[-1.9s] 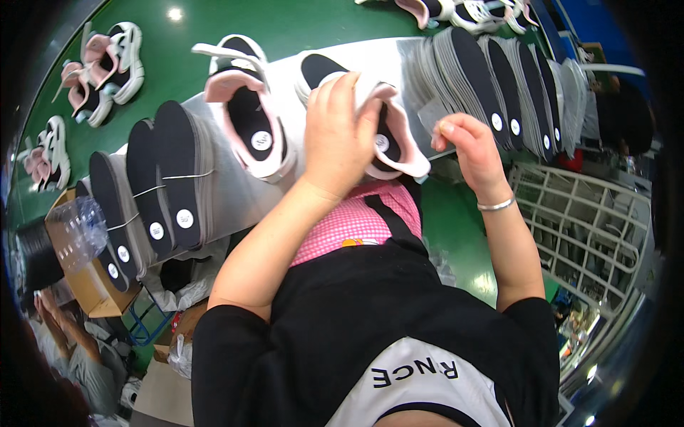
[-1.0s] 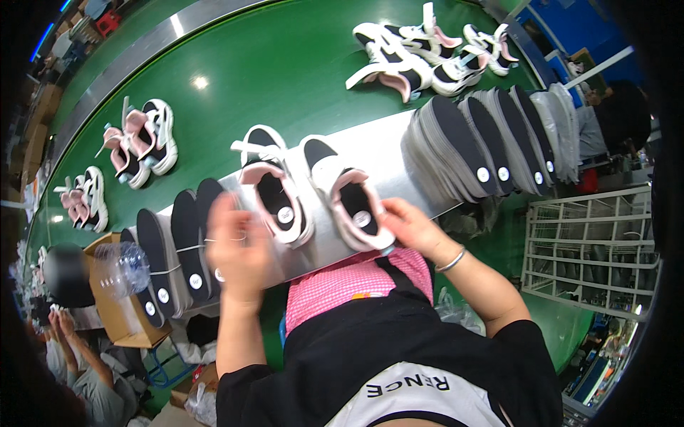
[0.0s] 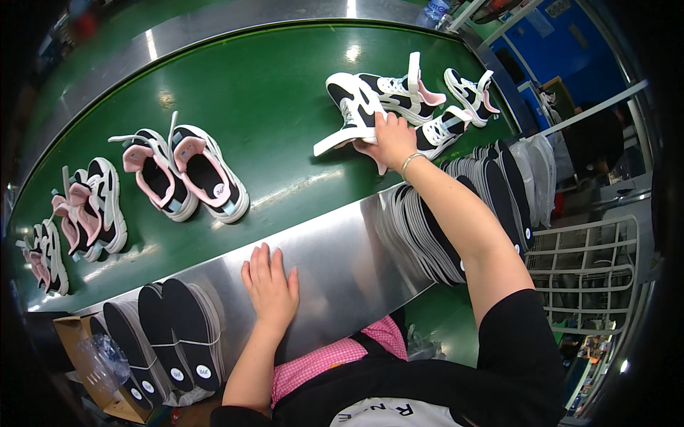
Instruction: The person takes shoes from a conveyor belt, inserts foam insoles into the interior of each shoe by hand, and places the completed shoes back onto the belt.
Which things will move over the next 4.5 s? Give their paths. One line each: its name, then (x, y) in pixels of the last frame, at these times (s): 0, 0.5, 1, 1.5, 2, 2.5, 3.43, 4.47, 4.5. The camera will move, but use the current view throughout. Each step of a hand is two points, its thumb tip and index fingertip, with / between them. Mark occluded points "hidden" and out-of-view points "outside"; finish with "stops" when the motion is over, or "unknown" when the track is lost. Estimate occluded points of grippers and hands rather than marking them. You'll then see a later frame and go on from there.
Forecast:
black, white and pink sneaker: (356, 115) (374, 101) (307, 179) (348, 286) (347, 276) (331, 270) (353, 275) (348, 269) (350, 269)
black, white and pink sneaker: (404, 96) (405, 89) (378, 167) (380, 303) stops
black foam insole: hidden hidden hidden (446, 231) (468, 223) (355, 273) (387, 306) (368, 272) (369, 272)
left hand: (292, 273)/(276, 251) (297, 271)/(285, 253) (335, 258)/(267, 228) (323, 251)/(337, 255) (337, 258)/(330, 246) (342, 272)/(327, 247) (364, 283)/(345, 257) stops
right hand: (370, 149)/(381, 120) (407, 101)/(410, 100) (368, 175)/(376, 173) (429, 233)/(435, 222) (469, 228)/(477, 217) (366, 290)/(371, 286) (409, 320)/(420, 307) (366, 289)/(364, 277) (366, 290)/(365, 277)

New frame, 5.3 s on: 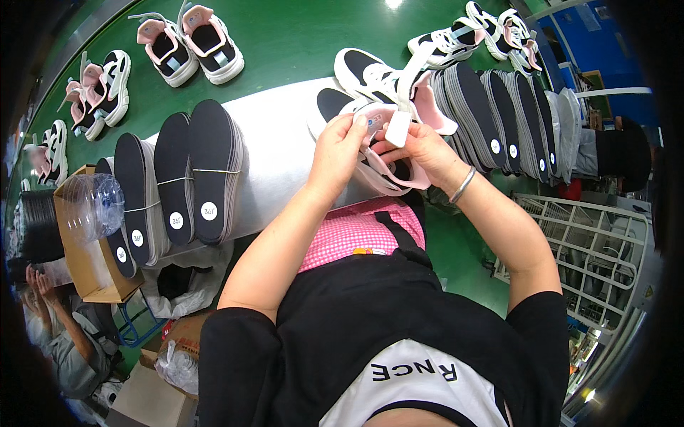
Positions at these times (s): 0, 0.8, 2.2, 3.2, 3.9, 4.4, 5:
black, white and pink sneaker: (369, 144) (314, 105) stops
black, white and pink sneaker: (395, 91) (395, 91) (398, 124) (405, 140) (406, 139) (408, 138) (406, 130)
black foam insole: (395, 167) (321, 112) stops
black foam insole: hidden hidden (513, 136) (434, 153) (419, 141) stops
left hand: (362, 119)/(370, 131) (333, 155)/(341, 138) (412, 98)/(397, 87) (417, 117)/(406, 119) (417, 120)/(410, 116) (420, 118)/(412, 113) (395, 114)/(399, 115)
right hand: (387, 130)/(374, 129) (401, 160)/(399, 152) (525, 133)/(518, 143) (456, 182)/(461, 177) (420, 166)/(422, 169) (427, 169)/(430, 167) (450, 167)/(438, 151)

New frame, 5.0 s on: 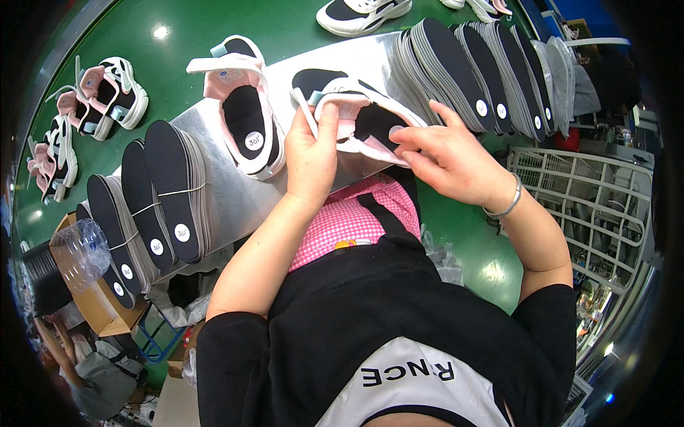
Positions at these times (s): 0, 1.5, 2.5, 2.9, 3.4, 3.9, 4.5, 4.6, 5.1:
black, white and pink sneaker: (246, 109) (246, 109) (246, 109) (256, 92) (202, 62) (162, 38) stops
black, white and pink sneaker: (358, 115) (378, 122) (378, 114) (365, 115) (273, 61) (219, 13) stops
black, white and pink sneaker: (363, 13) (363, 13) (363, 13) (363, 13) (363, 13) (347, 27) outside outside (402, 69)
black, white and pink sneaker: outside outside outside outside outside outside outside outside (383, 71)
black foam insole: (245, 120) (245, 120) (245, 120) (254, 105) (209, 69) (160, 32) stops
black foam insole: (378, 126) (400, 144) (399, 121) (384, 120) (260, 72) (218, 6) stops
left hand: (333, 104)/(341, 102) (376, 87)/(395, 96) (389, 91)/(391, 92) (325, 112)/(284, 74) (233, 60)/(207, 29) (314, 104)/(298, 81) (328, 105)/(315, 87) (329, 99)/(312, 81) (363, 122)/(316, 93)
right hand: (413, 159)/(395, 140) (395, 116)/(384, 126) (418, 163)/(410, 146) (393, 162)/(391, 154) (399, 53)/(391, 37) (402, 16)/(394, 5) outside outside (419, 141)/(417, 119)

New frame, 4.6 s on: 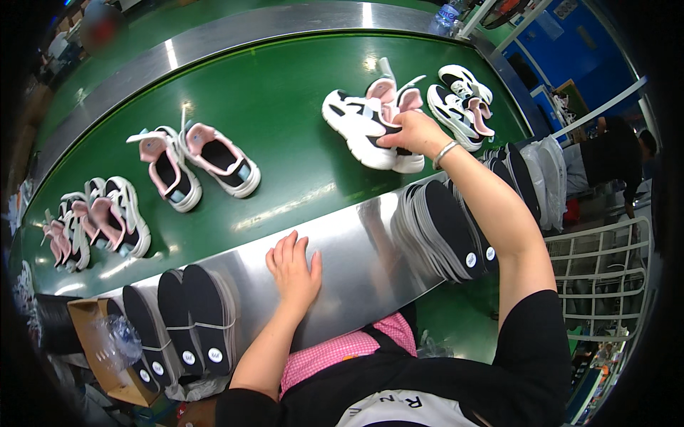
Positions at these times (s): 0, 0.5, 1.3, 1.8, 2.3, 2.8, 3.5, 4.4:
black, white and pink sneaker: (406, 123) (379, 247) (390, 270) stops
black, white and pink sneaker: (361, 130) (339, 280) (345, 290) (350, 288) (347, 281) (347, 278) (355, 276) (356, 274)
black foam insole: hidden (457, 228) (379, 294) (374, 287) (361, 265) (361, 258) (369, 274) (375, 287)
left hand: (318, 256)/(304, 239) (346, 287)/(304, 260) (343, 247)/(333, 238) (348, 259)/(335, 241) (353, 276)/(340, 248) (354, 278)/(346, 250) (353, 277)/(346, 255) (364, 271)/(354, 253)
right hand: (381, 145)/(394, 134) (394, 307)/(394, 285) (415, 309)/(421, 307) (384, 306)/(389, 288) (368, 286)/(370, 280) (364, 282)/(360, 277) (385, 304)/(386, 296) (393, 305)/(388, 299)

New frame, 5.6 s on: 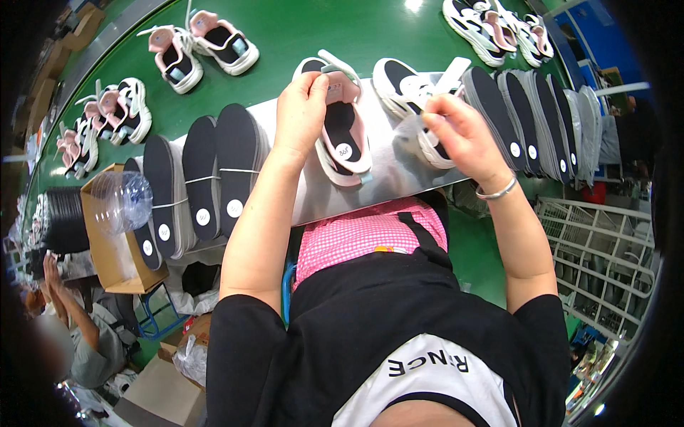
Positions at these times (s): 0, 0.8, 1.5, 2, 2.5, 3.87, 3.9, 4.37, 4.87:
black, white and pink sneaker: (419, 107) (423, 110) (429, 114) (429, 124) (425, 133) (420, 138) stops
black foam insole: (341, 132) (318, 130) stops
black foam insole: (518, 115) (518, 115) (514, 112) (526, 131) (466, 171) (436, 141) (436, 140) (435, 136) (436, 147)
left hand: (325, 77)/(325, 80) (107, 171)/(84, 175) (404, 156)/(393, 123) (437, 103)/(420, 91) (431, 112)/(417, 109) (424, 111)/(414, 116) stops
right hand: (426, 120)/(429, 122) (449, 156)/(453, 148) (512, 130)/(524, 120) (531, 133)/(525, 138) (464, 166)/(466, 167) (431, 165)/(435, 164) (430, 165)/(434, 164) (432, 159)/(432, 159) (450, 188)/(449, 180)

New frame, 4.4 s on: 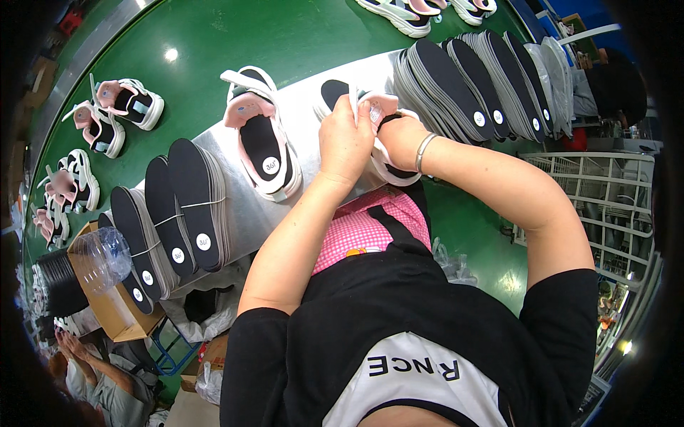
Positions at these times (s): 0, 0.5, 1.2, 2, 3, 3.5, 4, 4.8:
black, white and pink sneaker: (370, 130) (372, 131) (372, 131) (377, 139) (326, 100) (236, 36) stops
black, white and pink sneaker: (262, 135) (262, 135) (262, 135) (262, 135) (265, 80) (180, 69) stops
black, white and pink sneaker: (395, 14) (395, 14) (395, 14) (395, 14) (395, 14) (395, 14) (395, 14) outside
black, white and pink sneaker: (425, 5) (425, 5) (425, 5) (425, 5) (425, 5) (425, 5) outside outside
black foam insole: (262, 147) (262, 147) (262, 147) (262, 147) (265, 100) (177, 65) stops
black foam insole: (389, 124) (391, 135) (391, 141) (392, 147) (321, 111) (236, 29) stops
left hand: (367, 102)/(357, 106) (368, 102)/(358, 105) (364, 116)/(359, 117) (356, 131)/(337, 110) (303, 101)/(283, 89) (315, 128)/(301, 107) (329, 139)/(317, 117) (335, 128)/(322, 110)
right hand: (390, 148)/(391, 147) (414, 175)/(413, 167) (408, 183)/(405, 172) (427, 153)/(418, 133) (371, 163)/(357, 125) (433, 18)/(440, 6) (428, 2)/outside (383, 17)/(387, 11)

